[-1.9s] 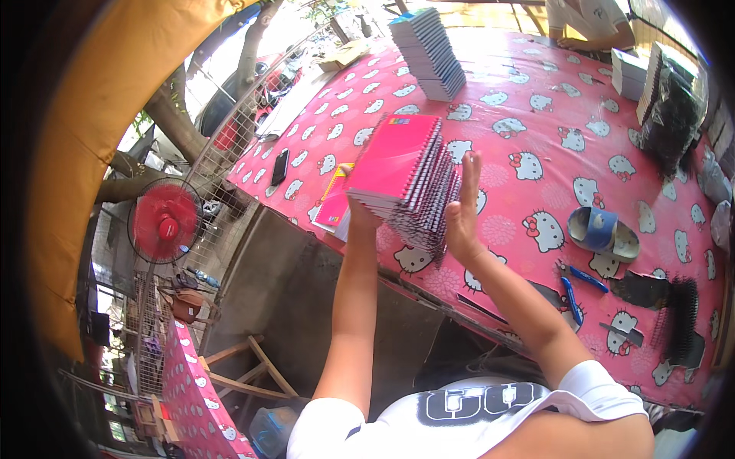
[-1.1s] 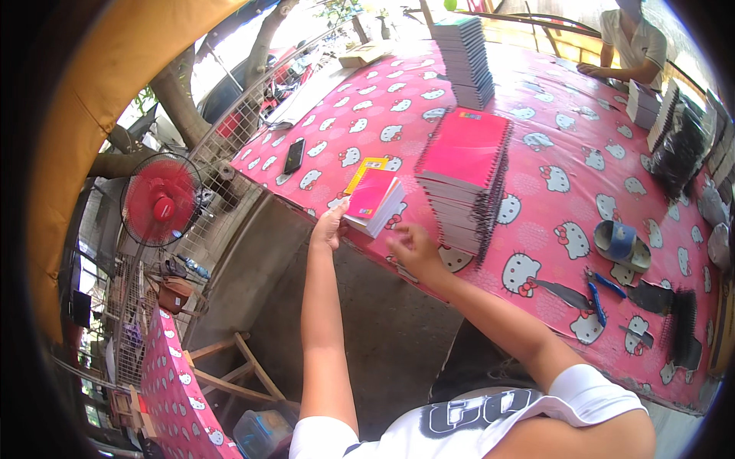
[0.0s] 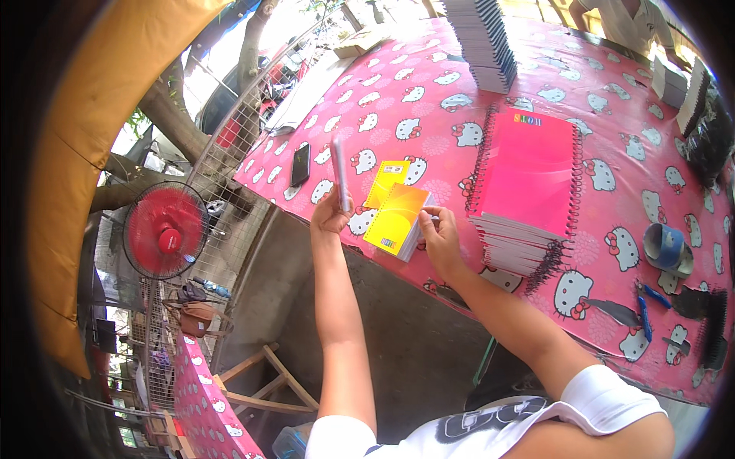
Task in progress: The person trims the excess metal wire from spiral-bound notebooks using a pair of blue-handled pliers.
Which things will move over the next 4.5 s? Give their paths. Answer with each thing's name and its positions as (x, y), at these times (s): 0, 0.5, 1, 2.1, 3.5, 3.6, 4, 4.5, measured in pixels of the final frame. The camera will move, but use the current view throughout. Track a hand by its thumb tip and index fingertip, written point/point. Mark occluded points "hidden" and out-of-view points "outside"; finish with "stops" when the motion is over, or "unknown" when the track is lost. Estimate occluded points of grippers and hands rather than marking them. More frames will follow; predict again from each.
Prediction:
stack of yellow-orange notepads: (397, 220) (406, 215) (402, 218) (504, 396) (620, 188) stops
small pink notepad: (340, 176) (366, 187) (373, 208) stops
left hand: (329, 182)/(339, 177) (354, 191)/(346, 185) (387, 205)/(393, 224) (469, 411)/(471, 372) (324, 149)/(364, 125) (369, 122)/(439, 111) (351, 163)/(404, 138) (528, 291)/(479, 256)
right hand: (421, 212)/(421, 210) (417, 222)/(422, 224) (405, 229)/(424, 211) (513, 398)/(513, 338) (583, 168)/(587, 128) (568, 221)/(574, 124) (581, 274)/(598, 185) (633, 326)/(653, 289)

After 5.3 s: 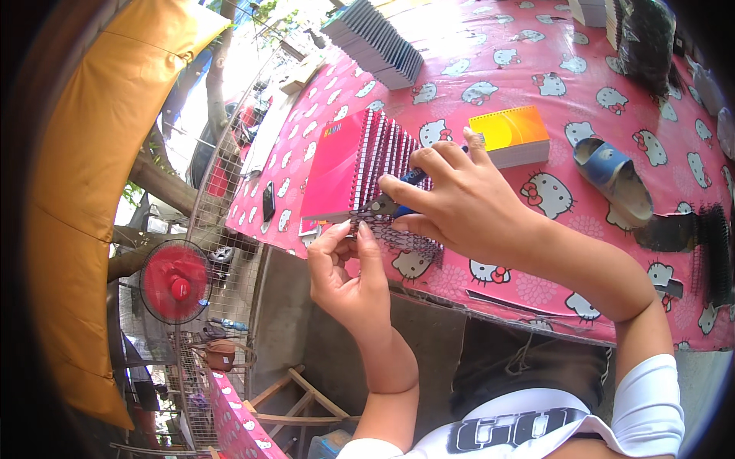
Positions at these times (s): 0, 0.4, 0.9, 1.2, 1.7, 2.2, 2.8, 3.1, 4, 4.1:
blue-handled pliers: (396, 197) (397, 203) (401, 207) (411, 201) (411, 205) (419, 214) (438, 222) (429, 228) (438, 222) (439, 223)
bunch of black wire offcuts: hidden hidden (350, 232) (352, 233) (363, 236) (365, 241) (361, 247) (369, 250) (395, 253) (394, 253)
left hand: (361, 230)/(345, 227) (358, 229)/(346, 234) (358, 227)/(338, 235) (358, 226)/(337, 228) (375, 224)/(350, 225) (378, 225)/(349, 225) (379, 237)/(353, 233) (386, 238)/(361, 233) (412, 240)/(385, 237) (409, 241)/(385, 239)
right hand: (397, 223)/(394, 184) (395, 226)/(443, 199) (406, 232)/(436, 193) (405, 218)/(440, 175) (413, 225)/(439, 183) (420, 232)/(452, 206) (439, 240)/(468, 210) (430, 244)/(461, 220) (442, 239)/(462, 206) (449, 246)/(472, 219)

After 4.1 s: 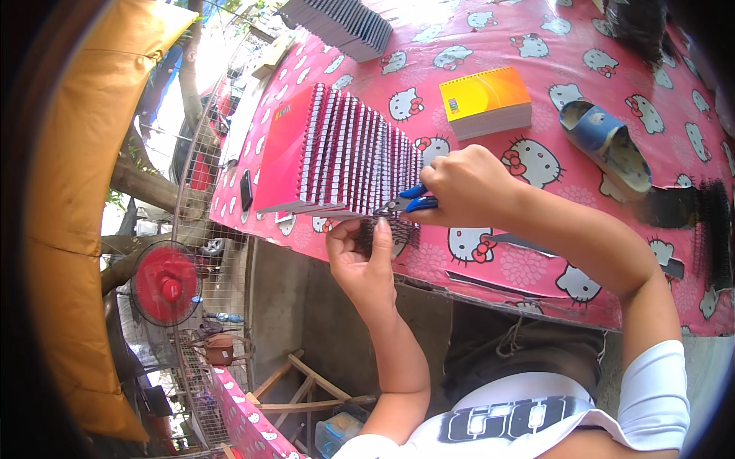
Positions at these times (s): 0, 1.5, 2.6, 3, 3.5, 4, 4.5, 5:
blue-handled pliers: (410, 201) (436, 202) (428, 208) (434, 209) (433, 214) stops
bunch of black wire offcuts: (364, 236) (374, 241) (382, 240) (384, 241) (392, 242) (392, 246) (393, 246) (398, 245)
left hand: (380, 222)/(354, 221) (390, 227)/(365, 224) (396, 228)/(372, 224) (400, 231)/(375, 227) (408, 233)/(383, 229) (408, 237)/(386, 232) (406, 239)/(387, 234) (413, 236)/(390, 230)
right hand: (425, 224)/(449, 193) (435, 211)/(458, 181) (428, 215)/(454, 190) (440, 218)/(456, 190) (433, 213)/(454, 194) (444, 226)/(456, 192) (441, 232)/(457, 208) (447, 229)/(461, 198)

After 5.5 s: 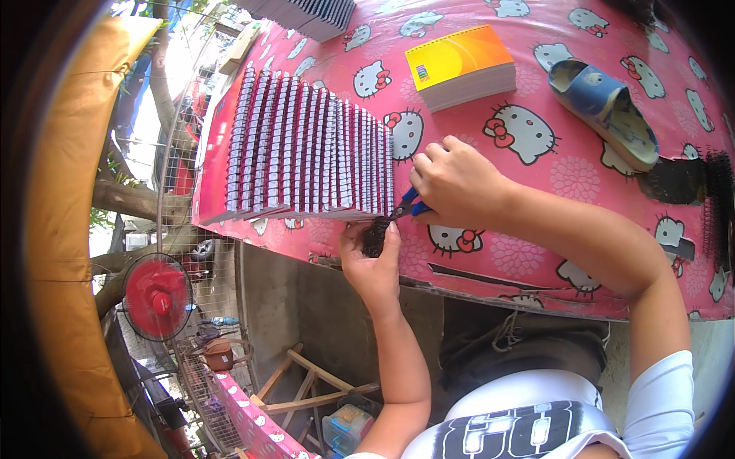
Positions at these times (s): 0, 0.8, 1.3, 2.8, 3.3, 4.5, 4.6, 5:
blue-handled pliers: (409, 205) (408, 209) (513, 215) (436, 219) (301, 188) (325, 204) (326, 191) (312, 190)
bunch of black wire offcuts: (374, 236) (376, 236) (484, 213) hidden hidden hidden hidden hidden
left hand: (390, 223)/(369, 224) (392, 224)/(371, 223) (503, 216)/(484, 189) (283, 88)/(266, 41) (265, 106)/(286, 80) (277, 114)/(278, 144) (274, 115)/(275, 150) (284, 116)/(275, 149)
right hand: (424, 215)/(436, 182) (422, 222)/(439, 191) (511, 237)/(503, 165) (458, 243)/(438, 201) (321, 206)/(298, 154) (325, 218)/(364, 198) (336, 220)/(336, 170) (338, 209)/(318, 155)

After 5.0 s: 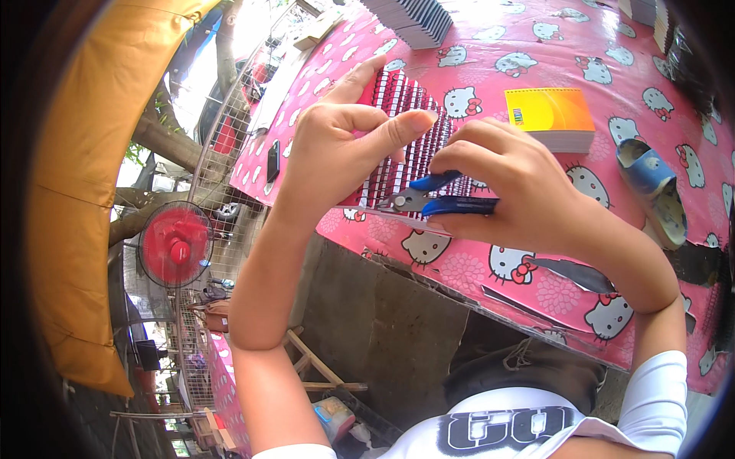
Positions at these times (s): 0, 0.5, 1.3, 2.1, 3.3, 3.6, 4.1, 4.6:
blue-handled pliers: (427, 199) (434, 203) (442, 198) (443, 204) (472, 210) (455, 210) (447, 221) (450, 207)
left hand: (423, 126)/(394, 149) (421, 124)/(399, 148) (438, 126)/(416, 142) (447, 142)/(417, 152) (431, 195)/(447, 130) (372, 203)/(422, 176) (383, 196)/(425, 180) (387, 196)/(426, 181)
right hand: (444, 222)/(444, 171) (438, 228)/(455, 192) (459, 209)/(466, 164) (455, 217)/(475, 205) (489, 232)/(482, 196) (466, 225)/(469, 184) (452, 216)/(469, 221) (460, 219)/(481, 207)

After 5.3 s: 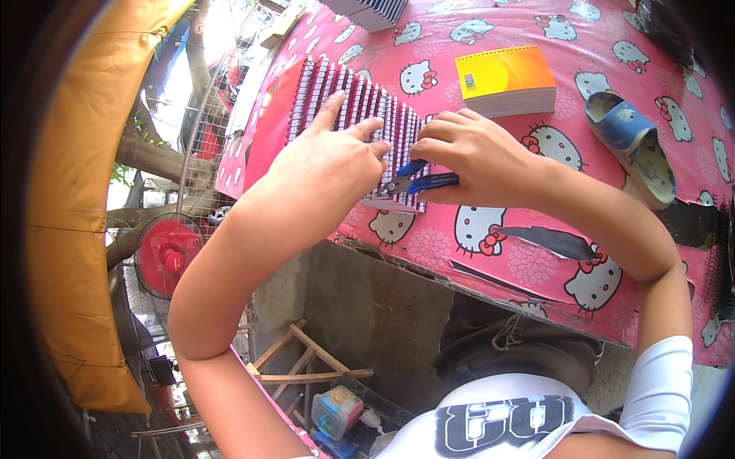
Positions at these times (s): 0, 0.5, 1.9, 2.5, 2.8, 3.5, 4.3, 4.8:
blue-handled pliers: (411, 180) (408, 183) (428, 179) (435, 186) (433, 189) (434, 191) stops
left hand: (344, 182)/(377, 164) (344, 179)/(368, 166) (353, 182)/(395, 157) (359, 183)/(401, 159) (360, 183)/(402, 159) (376, 186)/(405, 165) (378, 193)/(414, 168) (375, 190)/(413, 166)
right hand: (433, 194)/(418, 156) (427, 192)/(419, 165) (445, 195)/(430, 157) (442, 204)/(445, 174) (436, 208)/(435, 171) (442, 206)/(439, 172) (441, 205)/(451, 179) (440, 205)/(446, 184)

